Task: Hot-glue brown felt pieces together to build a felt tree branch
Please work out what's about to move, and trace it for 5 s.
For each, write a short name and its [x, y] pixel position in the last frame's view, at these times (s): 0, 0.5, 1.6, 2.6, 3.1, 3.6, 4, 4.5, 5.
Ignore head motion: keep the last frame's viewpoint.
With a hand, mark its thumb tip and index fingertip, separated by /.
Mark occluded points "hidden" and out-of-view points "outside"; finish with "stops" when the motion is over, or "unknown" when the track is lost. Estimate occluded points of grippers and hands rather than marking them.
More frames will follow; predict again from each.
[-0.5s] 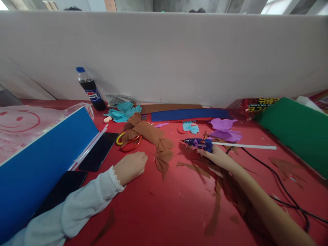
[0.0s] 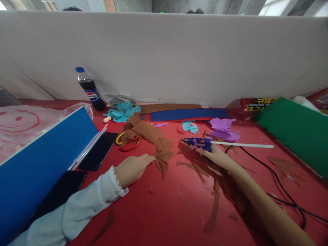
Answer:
blue hot glue gun: [200, 143] [200, 144] [177, 156] [172, 156] [173, 155] [173, 155] [174, 153] [176, 152] [177, 151]
left hand: [145, 164]/[153, 161] [144, 171]/[157, 166] [143, 168]/[147, 167] [146, 170]/[143, 172] stops
right hand: [197, 149]/[193, 144] [197, 149]/[195, 146] [177, 163]/[174, 158] [172, 165]/[170, 160] [173, 164]/[171, 157] [173, 163]/[172, 158] [174, 161]/[172, 156] [175, 160]/[173, 155] [176, 158]/[172, 152]

